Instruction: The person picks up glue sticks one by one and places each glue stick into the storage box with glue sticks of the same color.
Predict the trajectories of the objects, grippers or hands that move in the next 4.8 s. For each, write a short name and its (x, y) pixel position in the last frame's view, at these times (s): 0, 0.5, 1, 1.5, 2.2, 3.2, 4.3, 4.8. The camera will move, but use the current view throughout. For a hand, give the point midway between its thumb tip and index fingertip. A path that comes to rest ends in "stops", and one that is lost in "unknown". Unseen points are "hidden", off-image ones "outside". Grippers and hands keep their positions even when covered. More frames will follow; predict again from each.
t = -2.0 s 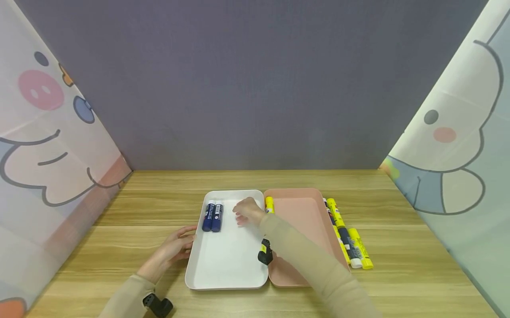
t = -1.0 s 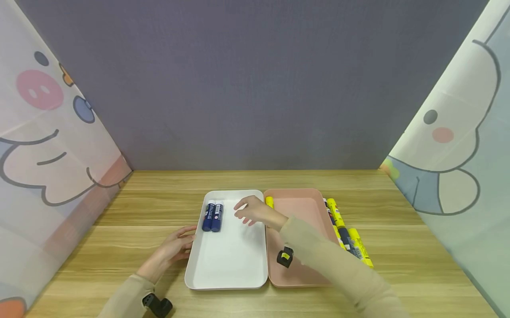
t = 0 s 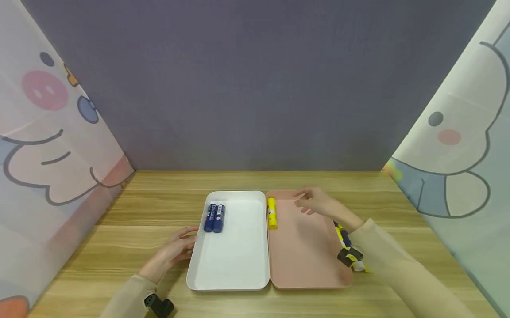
yellow glue stick: (364, 250) (364, 250) (364, 250) (364, 250) (364, 250) (364, 251) (367, 243) (363, 234)
right hand: (295, 202) (322, 210) (347, 221) (366, 236) (367, 246) (367, 248) (372, 239) (369, 231)

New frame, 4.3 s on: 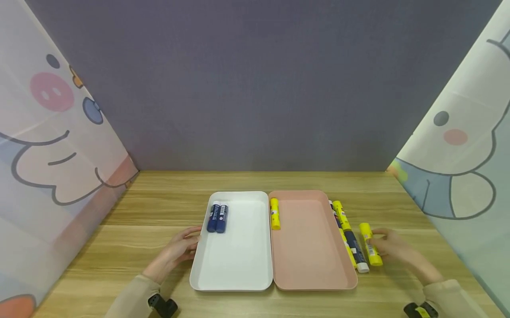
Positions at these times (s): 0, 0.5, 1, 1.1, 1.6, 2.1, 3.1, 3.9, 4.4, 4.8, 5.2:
yellow glue stick: (371, 245) (367, 236) (358, 230) (356, 229) (344, 222) (334, 217) (309, 210) (293, 212) (289, 211) (288, 212) (283, 212)
right hand: (376, 241) (373, 232) (364, 226) (361, 225) (347, 219) (337, 213) (308, 207) (294, 213) (291, 214) (289, 214) (286, 212)

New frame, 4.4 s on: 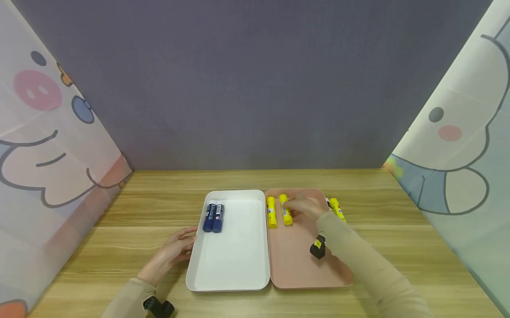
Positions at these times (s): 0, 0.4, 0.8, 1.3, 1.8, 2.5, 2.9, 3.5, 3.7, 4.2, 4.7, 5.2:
right hand: (288, 212) (286, 213) (283, 210) (287, 204) (294, 200) (312, 198) (322, 196) (337, 201) (339, 202) (343, 207) (342, 210) (341, 211)

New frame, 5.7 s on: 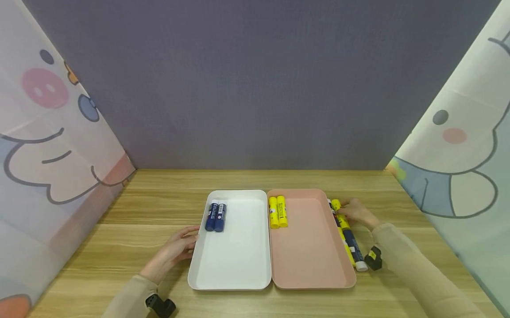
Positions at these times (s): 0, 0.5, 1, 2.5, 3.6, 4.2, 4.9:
yellow glue stick: (340, 214) (340, 213) (343, 212) (315, 199) (297, 205) (295, 208) (294, 209)
right hand: (342, 213) (343, 213) (348, 210) (316, 193) (298, 200) (295, 204) (292, 204)

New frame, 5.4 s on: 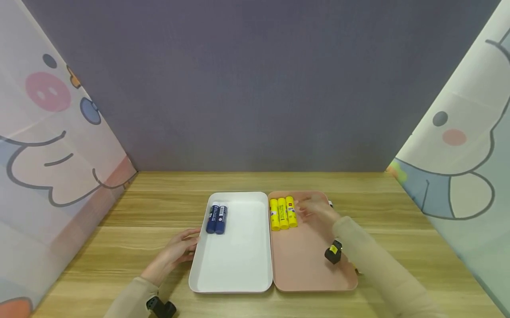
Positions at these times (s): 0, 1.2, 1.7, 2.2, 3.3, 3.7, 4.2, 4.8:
right hand: (300, 206) (324, 204) (336, 210) (348, 215) (359, 236) (357, 241) stops

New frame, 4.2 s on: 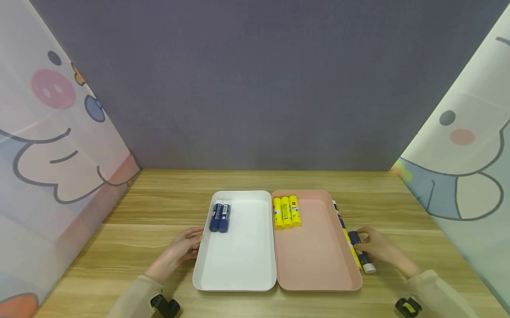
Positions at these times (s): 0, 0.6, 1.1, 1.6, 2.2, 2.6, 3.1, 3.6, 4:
blue glue stick with white end: (362, 252) (363, 252) (363, 244) (359, 236) (347, 227) (336, 224) (323, 220) (306, 215) (290, 214)
right hand: (362, 245) (362, 244) (363, 235) (360, 227) (347, 220) (335, 215) (322, 210) (301, 205) (284, 205)

